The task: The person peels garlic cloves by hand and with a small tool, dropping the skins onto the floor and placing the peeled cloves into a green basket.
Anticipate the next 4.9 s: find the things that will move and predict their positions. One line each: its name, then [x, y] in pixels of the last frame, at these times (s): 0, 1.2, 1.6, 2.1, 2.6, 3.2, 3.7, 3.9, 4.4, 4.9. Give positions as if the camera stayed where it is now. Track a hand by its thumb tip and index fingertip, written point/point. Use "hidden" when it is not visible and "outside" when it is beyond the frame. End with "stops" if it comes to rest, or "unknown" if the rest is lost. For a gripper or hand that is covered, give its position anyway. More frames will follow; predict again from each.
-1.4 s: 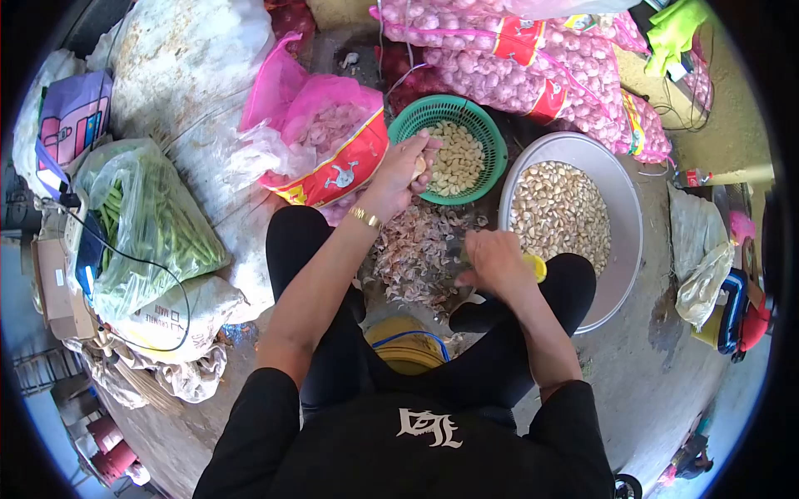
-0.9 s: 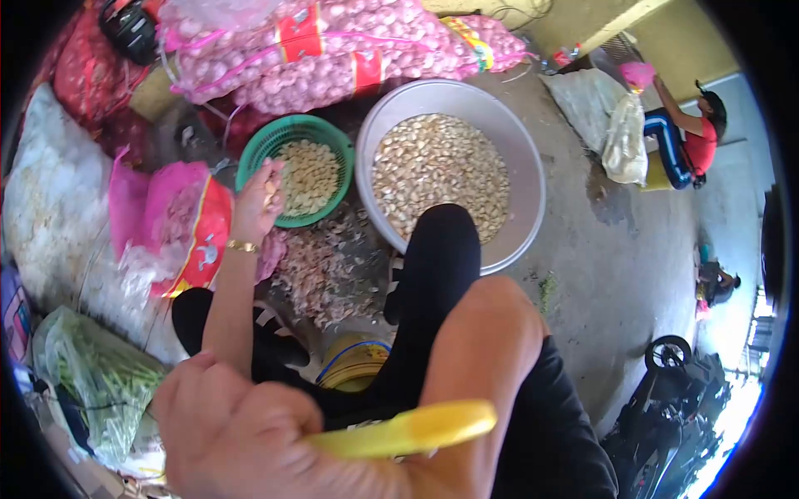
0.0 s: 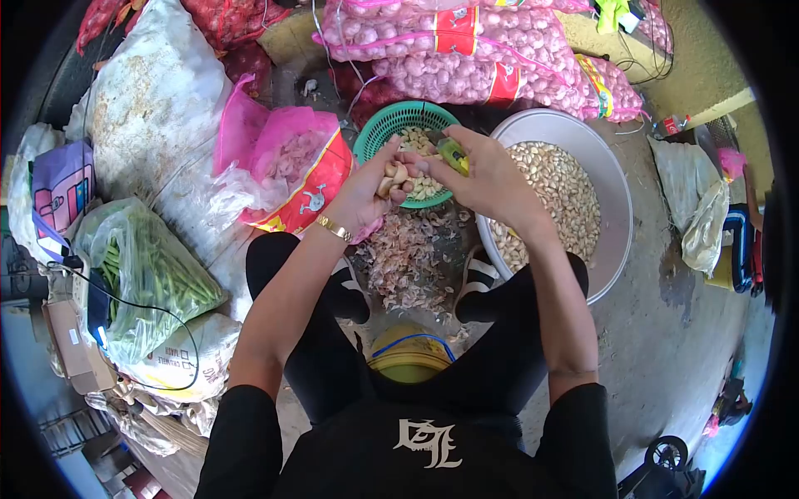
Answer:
yellow-handled knife: [456, 158] [437, 181] [434, 172] [432, 168] [426, 171] [423, 180] [459, 195] [455, 199] [430, 173] [417, 169]
handful of garlic cloves: [392, 180] [363, 176] [372, 174] [377, 176] [384, 182] [371, 191] [355, 194] [354, 195] [358, 196] [366, 182]
garlic clove: hidden [394, 157] [399, 158] [398, 159] [396, 162] [396, 172] [378, 155] [379, 155] [384, 158] [389, 159]
left hand: [395, 137]/[409, 161] [384, 158]/[391, 159] [394, 166]/[390, 162] [400, 168]/[402, 161] [400, 170]/[398, 164] [393, 165]/[398, 182] [365, 147]/[386, 156] [365, 148]/[387, 156] [370, 153]/[390, 156] [379, 151]/[394, 160]
right hand: [426, 163]/[447, 149] [403, 156]/[404, 166] [406, 164]/[422, 161] [406, 162]/[418, 172] [402, 168]/[417, 174] [402, 188]/[420, 173] [407, 221]/[427, 203] [399, 224]/[413, 203] [402, 171]/[407, 160] [397, 172]/[400, 163]

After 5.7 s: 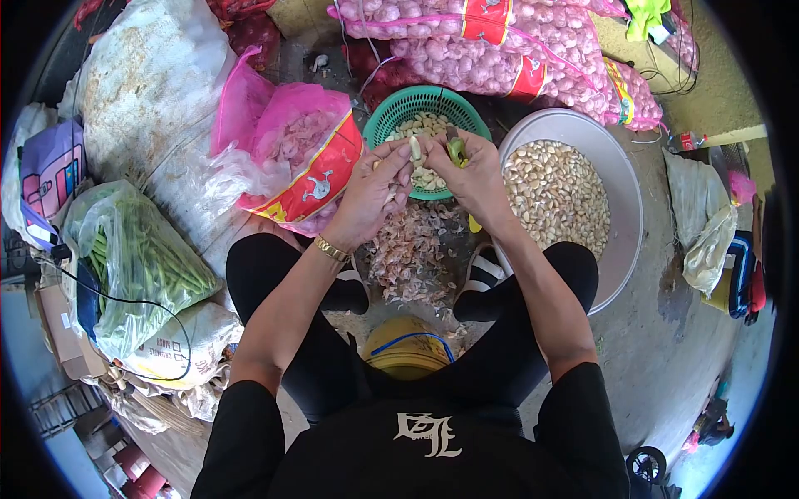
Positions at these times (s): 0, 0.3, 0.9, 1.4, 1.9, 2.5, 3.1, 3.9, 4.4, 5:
yellow-handled knife: [459, 158] [454, 161] [456, 199] [451, 163] [437, 166] [461, 151] [457, 173] [447, 169] [439, 160] [436, 161]
handful of garlic cloves: [387, 182] [389, 189] [366, 178] [382, 194] [377, 180] [385, 178] [381, 180] [386, 178] [378, 170] [384, 181]
garlic clove: [416, 148] [411, 151] [381, 135] [416, 152] hidden hidden hidden hidden hidden hidden
left hand: [405, 146]/[417, 151] [402, 147]/[418, 159] [371, 130]/[403, 129] [402, 148]/[419, 161] [362, 135]/[394, 143] [383, 142]/[404, 146] [389, 143]/[409, 141] [399, 144]/[415, 142] [398, 146]/[409, 143] [393, 139]/[408, 155]
right hand: [426, 148]/[424, 151] [422, 150]/[422, 149] [433, 213]/[430, 201] [414, 165]/[418, 148] [404, 169]/[406, 148] [419, 146]/[419, 143] [441, 125]/[439, 133] [413, 146]/[426, 141] [411, 152]/[425, 153] [411, 166]/[428, 150]

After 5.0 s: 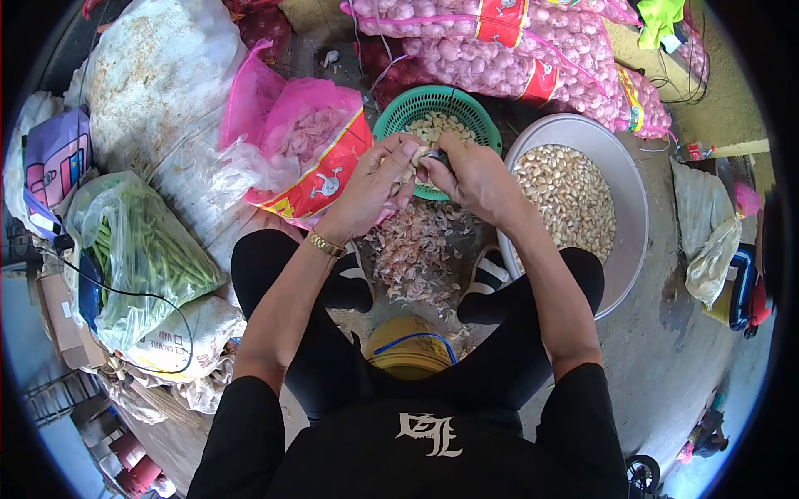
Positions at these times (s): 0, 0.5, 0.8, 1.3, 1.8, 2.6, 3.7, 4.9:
yellow-handled knife: [449, 163] [474, 177] [479, 181] [469, 200] [461, 180] [470, 164] [472, 184] [468, 177]
garlic clove: [421, 153] [429, 159] [430, 169] [407, 152] [402, 148] [416, 159] [429, 151] [418, 150]
left hand: [408, 140]/[422, 156] [418, 148]/[430, 162] [428, 164]/[435, 180] [399, 135]/[417, 158] [391, 132]/[406, 149] [410, 141]/[416, 159] [421, 145]/[437, 153] [404, 142]/[436, 148]
right hand: [424, 167]/[442, 152] [428, 175]/[449, 159] [429, 190]/[451, 169] [414, 226]/[431, 201] [423, 182]/[432, 169] [429, 147]/[427, 150] [445, 137]/[440, 154] [428, 158]/[423, 165]

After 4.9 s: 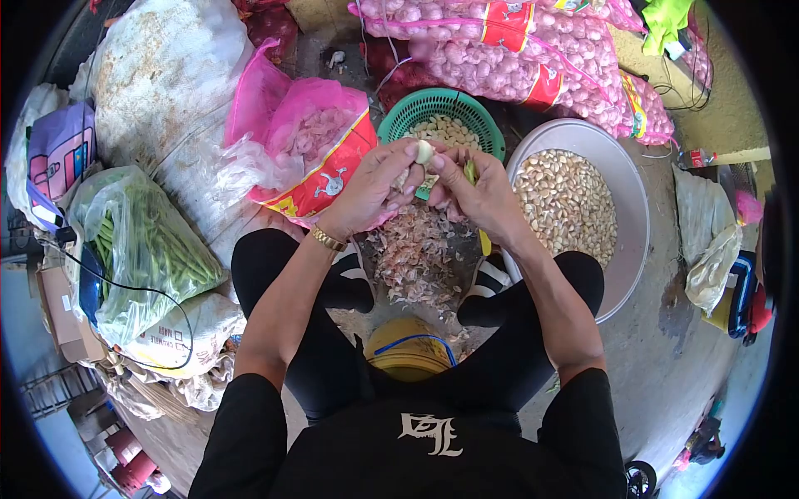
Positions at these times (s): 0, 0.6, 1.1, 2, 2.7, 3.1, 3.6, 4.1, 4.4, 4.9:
yellow-handled knife: [472, 180] [459, 218] [445, 233] [474, 169] [479, 163] [452, 181] [466, 166] [479, 188] [469, 190] [468, 197]
handful of garlic cloves: [399, 180] [382, 162] [381, 161] [398, 176] [409, 179] [397, 172] [397, 178] [395, 168] [393, 162] [396, 161]
garlic clove: [423, 152] [407, 137] [409, 142] [425, 149] [449, 142] hidden hidden hidden hidden hidden
garlic clove: hidden hidden hidden hidden hidden hidden [417, 158] [426, 147] stops
left hand: [410, 144]/[441, 150] [410, 143]/[425, 141] [412, 144]/[422, 140] [421, 155]/[432, 160] [419, 147]/[444, 166] [384, 134]/[418, 140] [396, 140]/[418, 147] [418, 152]/[428, 147] [417, 150]/[426, 143] [423, 153]/[429, 144]
right hand: [434, 160]/[428, 167] [431, 230]/[422, 214] [434, 253]/[423, 232] [435, 156]/[437, 154] [445, 156]/[448, 125] [418, 191]/[424, 172] [432, 162]/[433, 157] [453, 134]/[454, 139] [448, 137]/[439, 164] [440, 143]/[436, 169]

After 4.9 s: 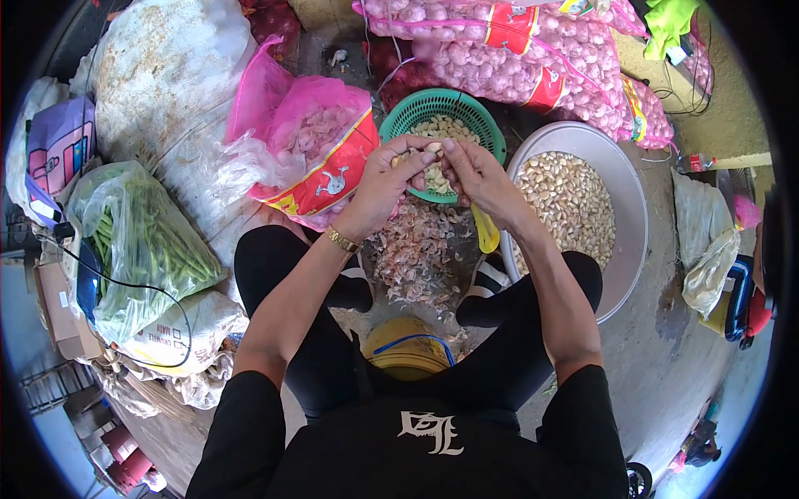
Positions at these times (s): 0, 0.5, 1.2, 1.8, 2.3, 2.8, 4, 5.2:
yellow-handled knife: [472, 198] [476, 207] [464, 166] [462, 171] [458, 181] [461, 198] [475, 188] [477, 178]
handful of garlic cloves: [401, 161] [404, 165] [402, 171] [403, 175] [400, 169] [384, 162] [377, 149] [398, 172]
garlic clove: [433, 147] [432, 149] [432, 157] [434, 171] [426, 163] [411, 153] [405, 135] [435, 166]
left hand: [428, 153]/[434, 145] [431, 157]/[434, 156] [430, 165]/[431, 166] [434, 179]/[438, 160] [425, 163]/[426, 157] [408, 153]/[410, 152] [401, 138]/[410, 126] [422, 170]/[432, 159]
right hand: [445, 143]/[440, 170] [442, 143]/[435, 174] [438, 158]/[454, 155] [440, 170]/[453, 166] [437, 185]/[452, 177] [434, 214]/[453, 197] [450, 188]/[453, 181] [441, 174]/[439, 167]

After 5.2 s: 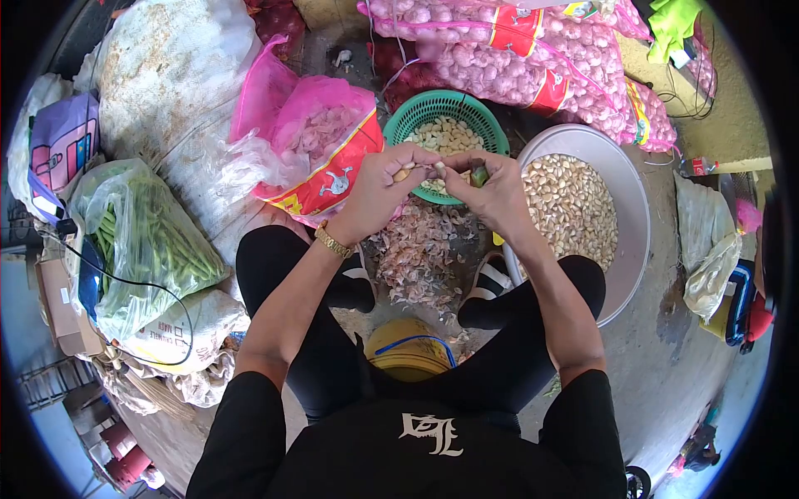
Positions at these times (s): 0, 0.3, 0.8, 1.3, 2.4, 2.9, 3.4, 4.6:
yellow-handled knife: [481, 180] [478, 177] [478, 174] [488, 171] [498, 160] [472, 171] [488, 169] [479, 160]
garlic clove: [439, 167] [438, 157] [436, 155] [446, 152] [459, 138] hidden hidden hidden
garlic clove: hidden hidden hidden hidden hidden [428, 168] [427, 153] [440, 153]
left hand: [426, 171]/[436, 160] [429, 158]/[437, 151] [423, 153]/[428, 154] [425, 157]/[431, 157] [430, 174]/[431, 169] [436, 182]/[432, 160] [419, 156]/[426, 152] [432, 161]/[447, 161]
right hand: [445, 176]/[443, 168] [443, 169]/[448, 160] [443, 167]/[443, 154] [451, 155]/[448, 147] [460, 145]/[464, 136] [436, 170]/[438, 166] [450, 158]/[451, 164] [443, 156]/[445, 154]

